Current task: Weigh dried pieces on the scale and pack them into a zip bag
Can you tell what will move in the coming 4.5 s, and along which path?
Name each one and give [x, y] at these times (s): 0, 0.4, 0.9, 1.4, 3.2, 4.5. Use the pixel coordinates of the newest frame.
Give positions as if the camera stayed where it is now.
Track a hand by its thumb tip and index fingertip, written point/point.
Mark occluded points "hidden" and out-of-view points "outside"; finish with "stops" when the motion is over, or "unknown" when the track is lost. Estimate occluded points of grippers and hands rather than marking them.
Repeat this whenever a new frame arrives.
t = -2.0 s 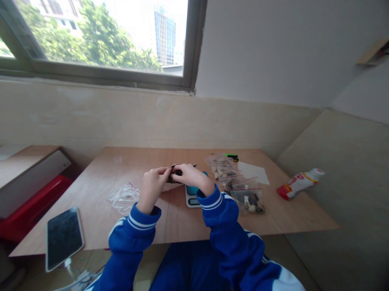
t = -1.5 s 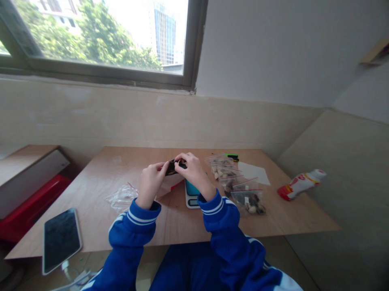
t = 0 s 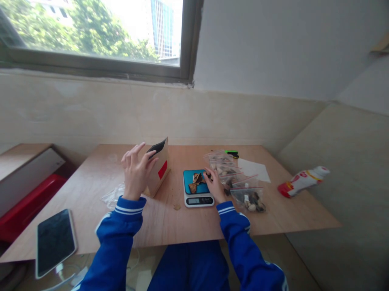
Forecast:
brown paper pouch with red label: [157, 168] [160, 171] [160, 171] [160, 171] [165, 177] [159, 179]
left hand: [156, 159]/[155, 151] [175, 207]/[177, 199] [175, 208]/[177, 208] [177, 205]/[177, 207] [171, 185]/[178, 173] [158, 171]/[163, 166]
right hand: [206, 175]/[204, 169] [205, 175]/[202, 168] [216, 183]/[215, 173] [218, 192]/[216, 183] [168, 185]/[160, 187] [171, 172]/[168, 173]

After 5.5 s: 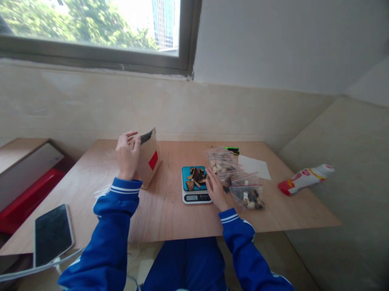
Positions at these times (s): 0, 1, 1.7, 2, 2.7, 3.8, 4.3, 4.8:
clear zip bag: [103, 192] [103, 192] [103, 192] [103, 192] [103, 192] [103, 192] [116, 204] [126, 209]
small dark dried piece: hidden hidden [201, 178] [201, 179] [186, 157] hidden hidden hidden
right hand: [206, 181]/[205, 171] [218, 197]/[219, 186] [202, 184]/[200, 182] [203, 180]/[201, 181] [190, 159]/[188, 157] [163, 175]/[157, 177] [155, 213]/[147, 216] [158, 210]/[153, 206]

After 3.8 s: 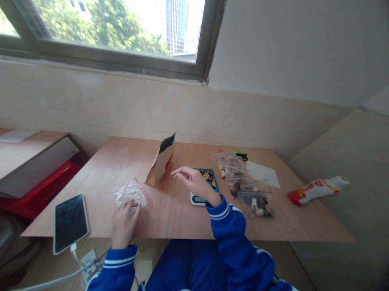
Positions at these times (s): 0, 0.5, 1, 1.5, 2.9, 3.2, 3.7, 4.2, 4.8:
clear zip bag: [130, 193] [138, 196] [150, 202] [205, 194] [206, 175] [211, 181] [201, 182] [200, 180] [197, 182]
bunch of brown dried pieces: hidden [210, 177] [210, 177] [210, 177] [215, 169] [196, 182] [180, 190] [180, 190] hidden
bunch of brown dried pieces: hidden [200, 184] [200, 184] [200, 184] [200, 184] [200, 184] [201, 177] [200, 175] [180, 189]
left hand: [139, 205]/[138, 205] [143, 194]/[141, 197] [148, 199]/[145, 202] [173, 204]/[174, 203] [173, 183]/[172, 188] [177, 185]/[175, 189] [171, 186]/[170, 191] stops
right hand: [177, 174]/[171, 175] [167, 210]/[159, 212] [169, 207]/[165, 203] [189, 196]/[187, 199] [209, 165]/[206, 165] [185, 183]/[182, 178] [195, 180]/[195, 168] [199, 178]/[196, 169] [191, 182]/[187, 170]

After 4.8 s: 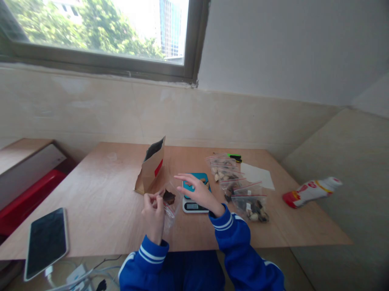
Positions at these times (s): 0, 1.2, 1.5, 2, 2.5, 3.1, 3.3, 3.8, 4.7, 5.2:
bunch of brown dried pieces: hidden [197, 184] [198, 183] [169, 198] hidden hidden hidden hidden hidden hidden
right hand: [179, 190]/[176, 177] [195, 186]/[191, 184] [196, 184]/[194, 184] [172, 194]/[169, 186] [188, 183]/[185, 184] [187, 185]/[185, 180] [187, 186]/[187, 182] [182, 189]/[178, 179] [200, 183]/[199, 182] [201, 174]/[200, 172]

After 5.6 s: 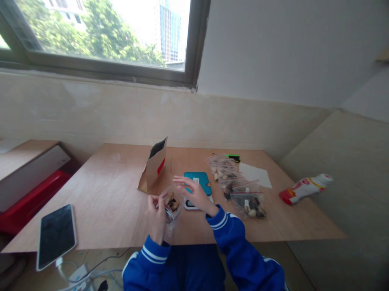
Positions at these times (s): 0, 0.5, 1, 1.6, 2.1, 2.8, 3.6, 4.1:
clear zip bag: [172, 205] [171, 204] [171, 209] [182, 212] [180, 217] [180, 217] [174, 227] [170, 232]
left hand: [162, 196]/[162, 201] [160, 196]/[160, 202] [161, 198]/[159, 204] [160, 212]/[170, 204] [160, 206]/[162, 206] [154, 208]/[157, 209] [169, 217]/[169, 216] [166, 222]/[168, 222]
right hand: [179, 187]/[173, 182] [208, 184]/[206, 182] [184, 191]/[180, 183] [199, 189]/[198, 196] [203, 196]/[198, 198] [206, 200]/[199, 206] [179, 210]/[178, 218] [175, 215]/[172, 224]

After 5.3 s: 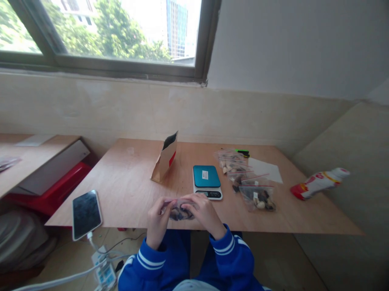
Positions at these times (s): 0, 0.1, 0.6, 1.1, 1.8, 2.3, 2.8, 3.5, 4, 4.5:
clear zip bag: [181, 209] [181, 209] [183, 209] [189, 211] [187, 207] [184, 210] [186, 211] [188, 211] [226, 199] [254, 202]
left hand: [174, 203]/[176, 203] [175, 203]/[175, 203] [181, 204]/[180, 206] [182, 203]/[181, 202] [179, 199]/[182, 203] [174, 203]/[178, 205] [172, 201]/[174, 207] [170, 198]/[172, 202] [122, 192]/[106, 193] [101, 200]/[71, 212]
right hand: [183, 203]/[181, 203] [188, 200]/[186, 205] [187, 201]/[185, 205] [198, 200]/[192, 206] [189, 203]/[188, 196] [189, 201]/[188, 208] [198, 201]/[194, 207] [204, 203]/[201, 205] [245, 190]/[238, 189] [272, 197]/[269, 196]

